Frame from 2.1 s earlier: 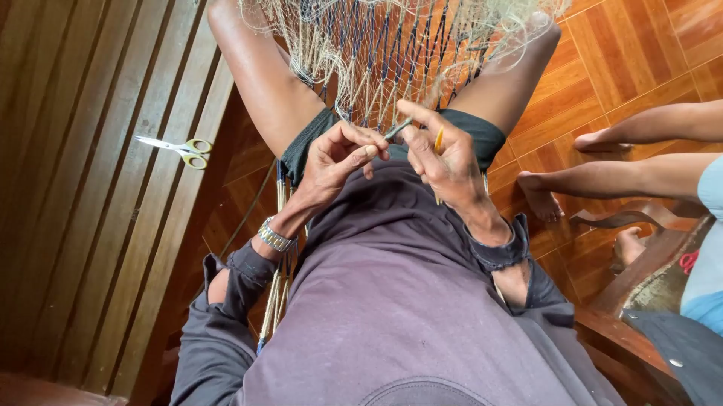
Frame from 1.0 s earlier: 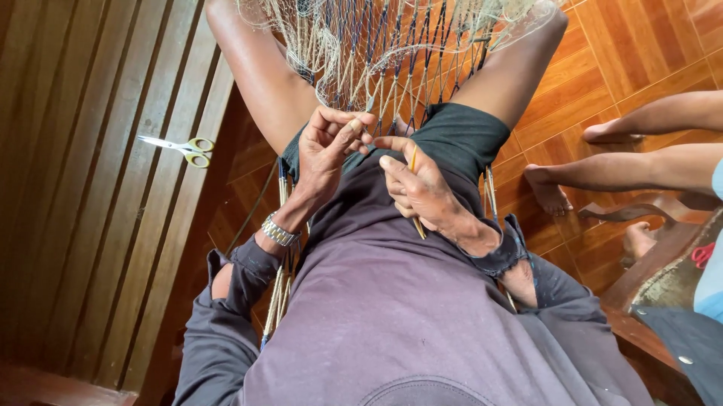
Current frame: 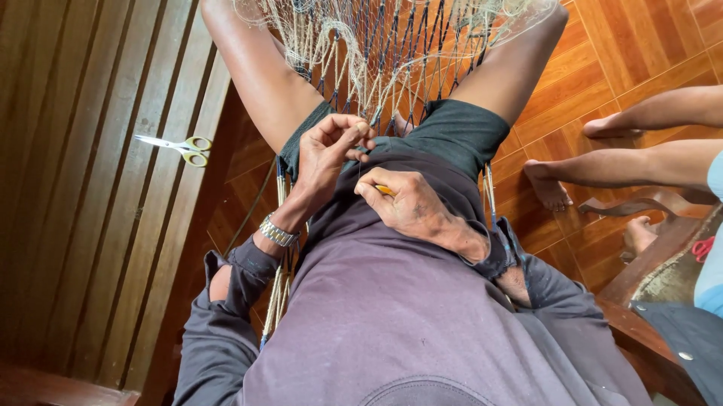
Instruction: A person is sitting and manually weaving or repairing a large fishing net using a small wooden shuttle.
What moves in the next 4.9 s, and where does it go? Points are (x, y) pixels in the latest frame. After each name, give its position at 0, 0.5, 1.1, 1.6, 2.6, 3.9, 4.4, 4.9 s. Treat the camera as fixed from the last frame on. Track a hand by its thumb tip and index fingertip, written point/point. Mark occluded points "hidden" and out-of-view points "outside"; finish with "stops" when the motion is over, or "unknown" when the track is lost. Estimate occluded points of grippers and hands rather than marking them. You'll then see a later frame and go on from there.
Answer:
small wooden netting shuttle: (386, 191) (382, 184) (373, 133) (363, 132) (381, 141) (335, 171) (314, 242) (307, 251)
pale fishing net with sinker: (367, 54) (361, 52) (355, 56) (353, 57) (357, 55) stops
left hand: (366, 125)/(365, 123) (340, 124)/(343, 124) (334, 132)/(337, 130) (342, 135)/(344, 133) (355, 144)/(358, 142) (361, 131)/(364, 127) (358, 128)/(362, 121) (363, 132)/(365, 127)
right hand: (359, 184)/(358, 192) (365, 190)/(350, 164) (384, 138)/(367, 116) (379, 130)/(366, 129) (352, 165)/(346, 143) (336, 213)/(314, 211) (313, 245)/(291, 245) (311, 250)/(288, 248)

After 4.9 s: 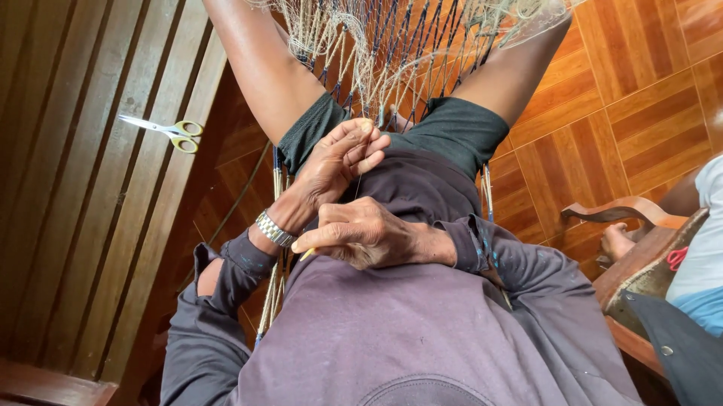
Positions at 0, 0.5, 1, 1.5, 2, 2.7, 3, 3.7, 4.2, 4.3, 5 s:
small wooden netting shuttle: (312, 250) (358, 177) (415, 138) (410, 145) (402, 131) (395, 118) (380, 119) (375, 134) (396, 114) (398, 114) (405, 75)
pale fishing net with sinker: (371, 51) (370, 50) (365, 51) (343, 41) (335, 32) (344, 8) outside outside outside outside outside
left hand: (369, 128)/(371, 123) (361, 124)/(362, 121) (343, 124)/(346, 119) (310, 106)/(313, 100) (290, 97)/(292, 90) (281, 86)/(281, 81) (269, 80)/(268, 73) (255, 58)/(257, 54) (284, 74)/(284, 72) (288, 76)/(288, 75) (295, 77)/(297, 74)
right hand: (315, 249)/(292, 246) (367, 186)/(342, 181) (427, 115)/(411, 98) (404, 142)/(390, 126) (406, 138)/(397, 113) (406, 132)/(393, 121) (398, 132)/(387, 130) (374, 133)/(389, 155) (410, 115)/(386, 107) (418, 101)/(395, 105) (413, 85)/(402, 79)

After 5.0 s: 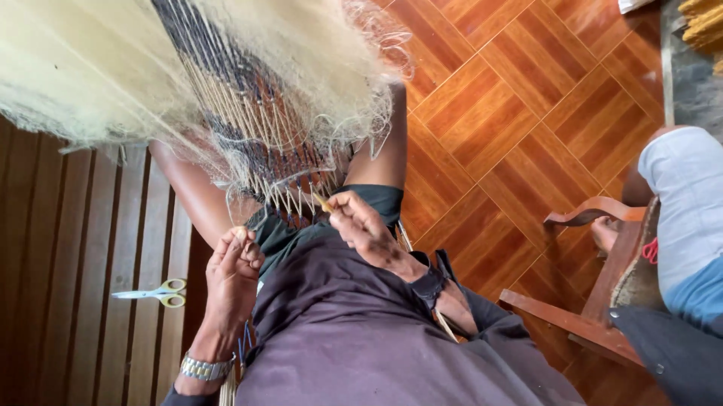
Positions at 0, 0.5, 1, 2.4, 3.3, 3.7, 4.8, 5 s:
small wooden netting shuttle: (328, 208) (344, 215) (352, 265) (330, 293) (322, 251) (334, 289) (326, 266) (325, 269)
pale fishing net with sinker: (198, 90) (256, 153) (252, 209) (225, 249) (213, 238) (238, 229) (227, 229) (227, 227)
left hand: (242, 235)/(243, 231) (255, 247)/(257, 244) (234, 271)/(236, 264) (192, 293)/(194, 290) (201, 261)/(203, 260) (218, 271)/(219, 271) (205, 276)/(207, 275) (201, 266)/(203, 264)
right hand: (336, 214)/(327, 210) (346, 236)/(336, 201) (360, 276)/(343, 245) (342, 296)/(327, 289) (330, 253)/(343, 259) (336, 288)/(361, 294) (348, 270)/(337, 273) (346, 270)/(337, 277)

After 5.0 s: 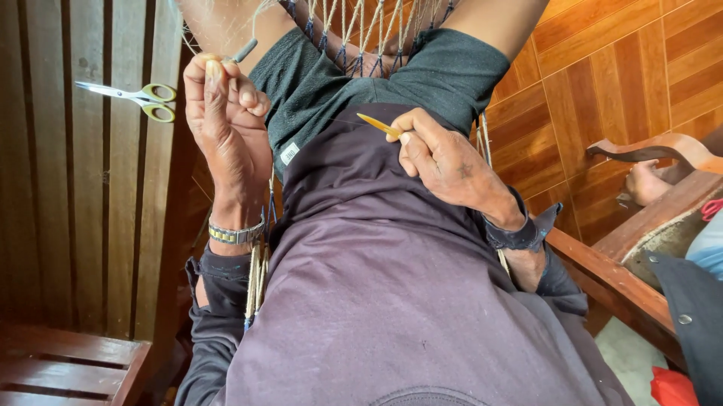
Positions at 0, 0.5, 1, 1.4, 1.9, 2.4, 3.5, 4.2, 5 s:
small wooden netting shuttle: (382, 126) (390, 137) (492, 67) (430, 101) (359, 114) (340, 111) (354, 132) (336, 161) (398, 203)
pale fishing net with sinker: (258, 14) (287, 22) (308, 13) (324, 12) (322, 7) (322, 17) (337, 14) (348, 1) (347, 12)
left hand: (213, 68)/(215, 67) (246, 84)/(246, 85) (262, 92)/(263, 94) (302, 103)/(306, 99) (296, 108)/(299, 105) (307, 116)/(307, 111) (337, 132)/(339, 133) (337, 113)/(343, 101) (337, 107)/(342, 99)
right hand: (411, 136)/(395, 142) (395, 139)/(415, 152) (485, 86)/(469, 98) (443, 120)/(426, 107) (397, 117)/(379, 110) (382, 112)/(360, 107) (355, 136)/(347, 124) (331, 187)/(310, 184) (366, 185)/(339, 177)

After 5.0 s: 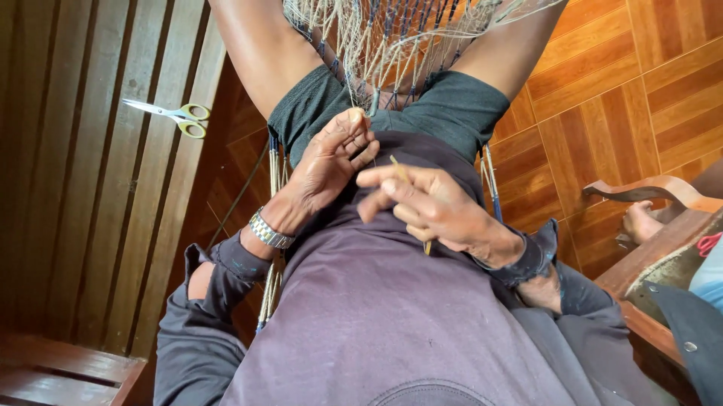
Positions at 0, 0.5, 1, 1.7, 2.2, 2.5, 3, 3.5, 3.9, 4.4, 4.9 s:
small wooden netting shuttle: (412, 203) (348, 227) (339, 240) (385, 126) (372, 120) (394, 112) (385, 133) (376, 129) (411, 170) (431, 138) (418, 135)
left hand: (359, 121)/(363, 116) (363, 123)/(368, 118) (353, 108)/(356, 104) (342, 117)/(343, 117) (351, 119)/(352, 118) (358, 130)/(359, 130) (363, 136)/(366, 127) (363, 122)/(365, 119) (354, 118)/(357, 117) (342, 112)/(344, 113) (342, 114)/(342, 116)
right hand: (384, 185)/(359, 179) (341, 227)/(324, 222) (349, 237)/(345, 240) (404, 132)/(386, 116) (402, 119)/(378, 108) (391, 113)/(378, 118) (353, 152)/(346, 138) (363, 148)/(356, 146) (427, 189)/(413, 179) (424, 117)/(420, 114) (396, 134)/(386, 121)

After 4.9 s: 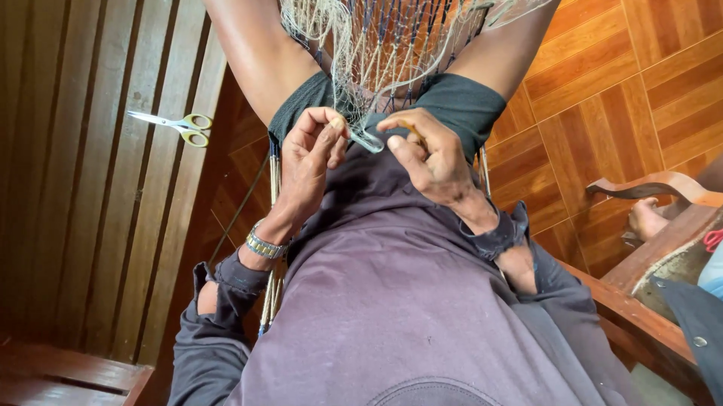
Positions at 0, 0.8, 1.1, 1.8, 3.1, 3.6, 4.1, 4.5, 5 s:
small wooden netting shuttle: (415, 138) (393, 139) (404, 137) (405, 147) (423, 144) (431, 144) (419, 147) (418, 148) (424, 146)
right hand: (393, 137)/(382, 125) (379, 147)/(363, 122) (373, 144)/(371, 126) (366, 156)/(365, 135) (381, 146)/(378, 138) (390, 143)/(385, 141) (384, 136)/(392, 124) (386, 143)/(402, 102) (398, 140)/(388, 126)

